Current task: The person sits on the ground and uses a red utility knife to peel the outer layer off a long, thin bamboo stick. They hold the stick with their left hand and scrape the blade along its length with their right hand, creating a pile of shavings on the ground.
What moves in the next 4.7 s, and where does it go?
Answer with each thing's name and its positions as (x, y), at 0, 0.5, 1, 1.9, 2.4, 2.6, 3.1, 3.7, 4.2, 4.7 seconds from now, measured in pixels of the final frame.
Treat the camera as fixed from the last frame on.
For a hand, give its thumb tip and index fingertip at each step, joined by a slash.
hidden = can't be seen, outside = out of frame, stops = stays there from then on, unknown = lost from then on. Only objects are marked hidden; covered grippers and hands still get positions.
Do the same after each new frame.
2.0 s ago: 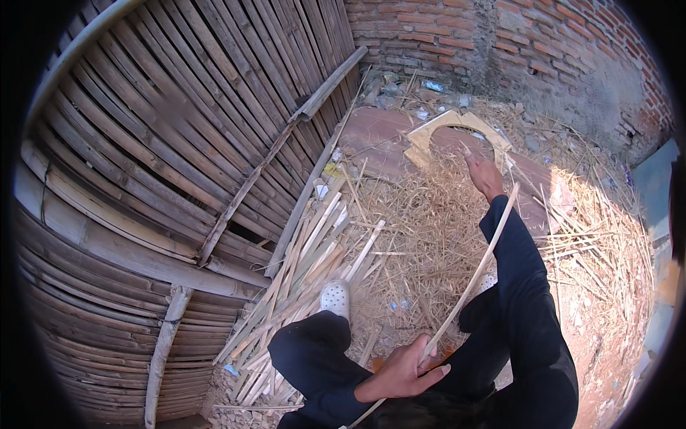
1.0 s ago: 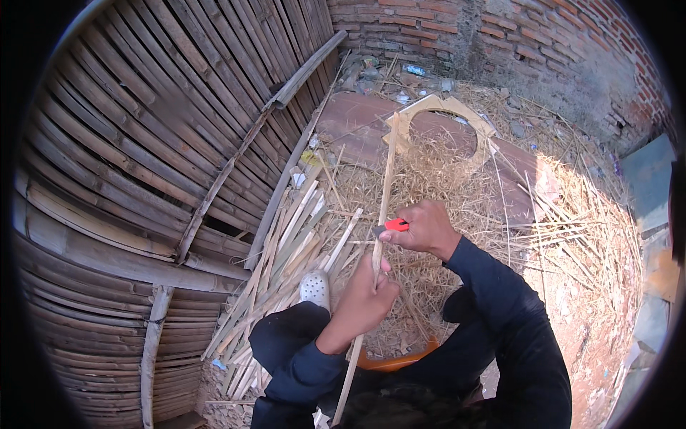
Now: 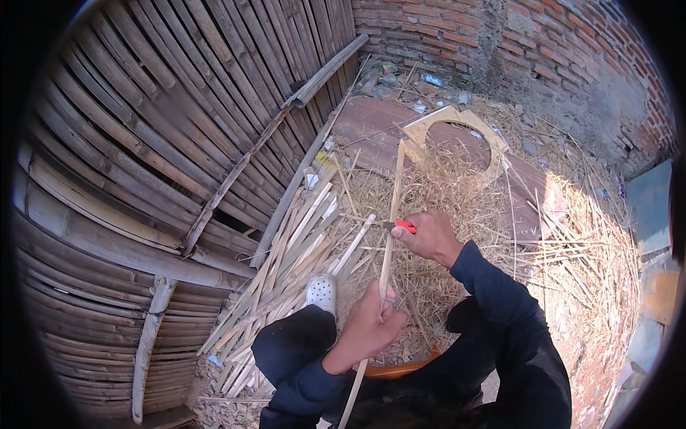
long thin bamboo stick: (385, 277) (406, 287) (395, 281) (442, 314) (380, 276) (380, 274) (377, 280) (377, 285) (402, 294) (375, 274)
red utility knife: (404, 226) (437, 183) (417, 220) (484, 154) (404, 257) (404, 249) (396, 259) (395, 256) (447, 176) (419, 222)
left hand: (402, 314)/(390, 297) (418, 326)/(405, 306) (411, 328)/(396, 309) (426, 358)/(422, 343) (388, 297)/(393, 277) (386, 295)/(387, 273) (381, 299)/(378, 274) (381, 304)/(383, 281) (401, 322)/(403, 304) (378, 298)/(385, 282)
right hand: (391, 237)/(411, 236) (412, 198)/(433, 207) (403, 230)/(423, 233) (478, 150)/(485, 177) (393, 270)/(419, 260) (390, 266)/(418, 254) (382, 277)/(410, 257) (384, 255)/(409, 247) (430, 177)/(450, 189) (409, 227)/(433, 231)

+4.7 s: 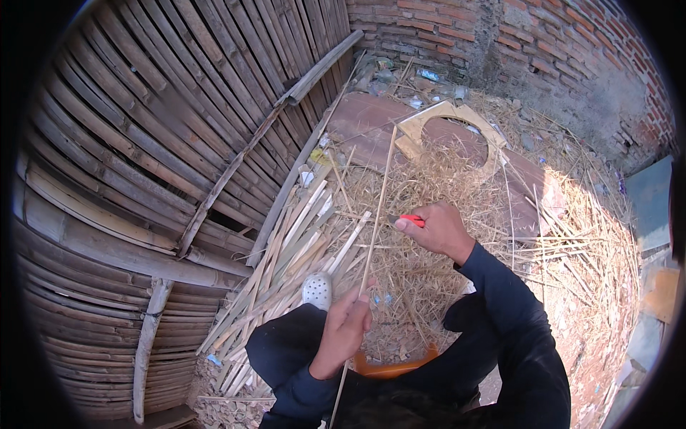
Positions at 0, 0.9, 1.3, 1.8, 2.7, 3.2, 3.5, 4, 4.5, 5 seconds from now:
long thin bamboo stick: (366, 273) (368, 274) (375, 280) (408, 299) (363, 280) (364, 282) (393, 288) (374, 278) (378, 278) (372, 285)
red utility knife: (411, 220) (391, 249) (413, 206) (485, 154) (390, 239) (382, 255) (437, 175) (397, 268) (403, 244) (386, 279)
left hand: (368, 298)/(375, 282) (371, 293)/(362, 271) (374, 298)/(371, 277) (393, 328)/(392, 305) (367, 300)/(372, 283) (369, 306)/(374, 289) (389, 324)/(394, 304) (372, 299)/(388, 287) (379, 310)/(383, 292) (376, 314)/(379, 296)
right hand: (400, 226)/(425, 229) (376, 269)/(411, 248) (393, 221)/(422, 216) (471, 146)/(482, 166) (375, 259)/(404, 245) (372, 261)/(398, 246) (424, 172)/(445, 186) (387, 268)/(416, 258) (385, 266)/(415, 254) (376, 279)/(410, 264)

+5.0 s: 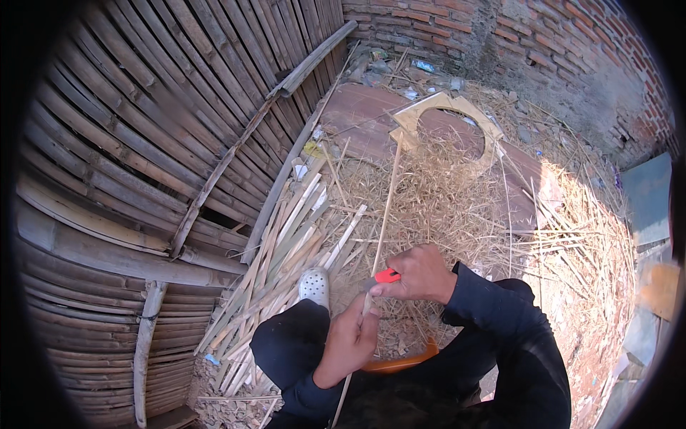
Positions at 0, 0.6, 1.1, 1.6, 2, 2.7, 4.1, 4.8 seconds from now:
long thin bamboo stick: (371, 284) (371, 282) (398, 295) (358, 286) (361, 279) (381, 288) (365, 285) (360, 288)
red utility knife: (385, 277) (387, 253) (440, 163) (379, 277) (383, 253) (421, 179) (387, 243) (381, 263)
left hand: (376, 314)/(378, 295) (372, 313)/(376, 296) (389, 339)/(395, 325) (358, 313)/(365, 293) (365, 310)/(364, 288) (377, 324)/(381, 306) (369, 310)/(377, 292) (365, 321)/(369, 299)
right hand: (375, 277)/(409, 261) (375, 261)/(407, 248) (430, 160)/(447, 179) (370, 282)/(400, 264) (369, 273)/(401, 252) (404, 188)/(430, 192) (368, 271)/(399, 254) (368, 280)/(401, 261)

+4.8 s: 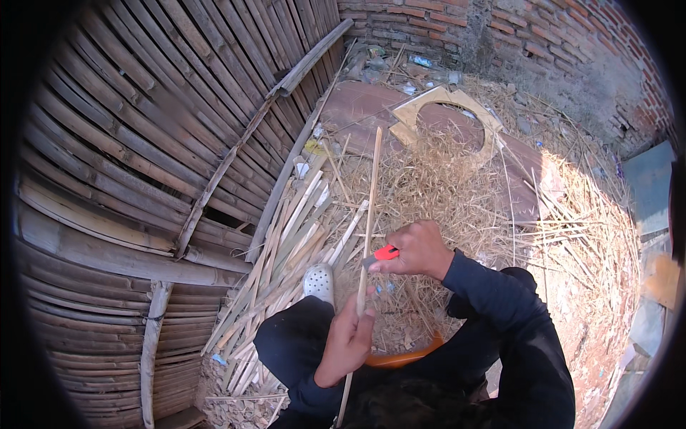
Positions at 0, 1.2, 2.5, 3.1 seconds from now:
long thin bamboo stick: (363, 279) (382, 282) (371, 283) (368, 285)
red utility knife: (384, 254) (401, 210) (392, 260) (390, 259)
left hand: (368, 312)/(372, 290) (383, 326)/(389, 305) (361, 295)/(365, 325) (360, 297)/(357, 326)
right hand: (371, 271)/(403, 252) (387, 218)/(414, 220) (378, 275)/(398, 256) (377, 276)/(407, 254)

